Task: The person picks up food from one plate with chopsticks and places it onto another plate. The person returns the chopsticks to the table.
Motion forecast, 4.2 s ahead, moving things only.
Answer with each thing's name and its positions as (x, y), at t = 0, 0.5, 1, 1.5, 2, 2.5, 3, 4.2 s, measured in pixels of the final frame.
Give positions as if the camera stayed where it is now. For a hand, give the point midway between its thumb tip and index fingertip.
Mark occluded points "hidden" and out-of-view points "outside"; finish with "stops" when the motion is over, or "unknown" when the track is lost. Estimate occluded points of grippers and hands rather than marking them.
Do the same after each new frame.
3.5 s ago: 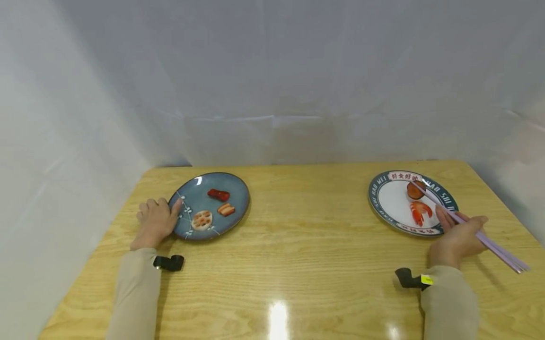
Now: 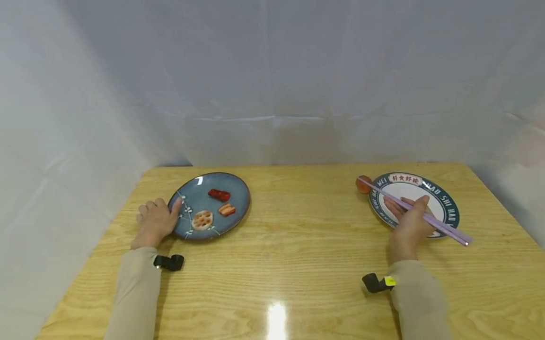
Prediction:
pair of purple chopsticks: (414, 211) (403, 209) (390, 205) (380, 205) (367, 204) (359, 202) (353, 201) (337, 201)
round brown food piece: (364, 184) (353, 185) (341, 184) (331, 185) (320, 185) (312, 185) (307, 184) (291, 186)
right hand: (404, 195) (395, 193) (380, 191) (369, 190) (357, 190) (351, 189) (346, 189) (328, 188)

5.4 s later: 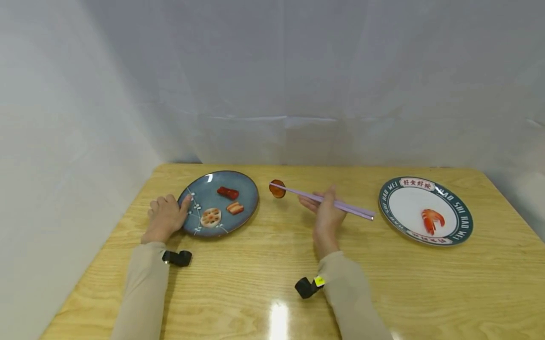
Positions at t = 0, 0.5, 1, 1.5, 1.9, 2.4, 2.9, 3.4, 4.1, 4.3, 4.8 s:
pair of purple chopsticks: (322, 199) (314, 199) (299, 197) (276, 196) (255, 192) (234, 202) (222, 206) (223, 206) (235, 197) (236, 196) (240, 196)
round brown food piece: (278, 189) (269, 189) (257, 191) (236, 196) (221, 194) (209, 198) (203, 201) stops
right hand: (316, 187) (307, 186) (293, 185) (271, 183) (245, 179) (215, 197) (203, 207) (204, 203) (217, 194) (218, 193) (222, 192)

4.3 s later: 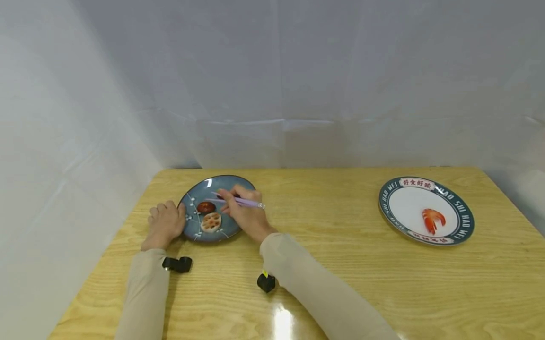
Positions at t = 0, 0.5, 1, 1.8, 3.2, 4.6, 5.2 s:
pair of purple chopsticks: (235, 200) (239, 200) (246, 198) (271, 211) (296, 204) (324, 199) (352, 198)
right hand: (217, 197) (222, 196) (228, 194) (258, 200) (281, 191) (311, 186) (336, 182)

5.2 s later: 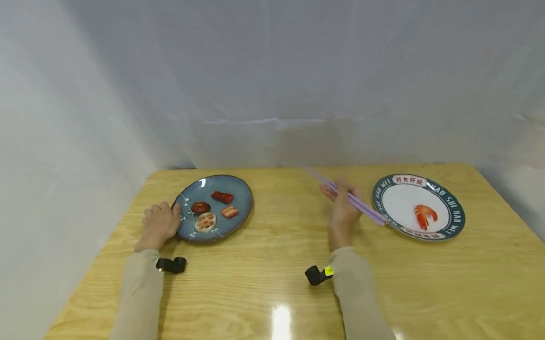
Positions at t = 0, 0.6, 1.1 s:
pair of purple chopsticks: (346, 195) (387, 201) hidden
right hand: (329, 180) (367, 181) unknown

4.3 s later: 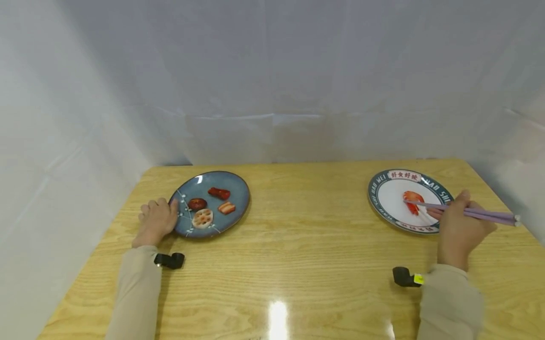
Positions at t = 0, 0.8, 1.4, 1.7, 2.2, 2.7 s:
pair of purple chopsticks: (461, 211) (453, 217) (450, 215) (448, 214) (440, 210) hidden
orange shrimp: (413, 201) (392, 186) (394, 178) (390, 179) (380, 177) hidden
right hand: (453, 196) (441, 205) (437, 205) (436, 203) (428, 197) unknown

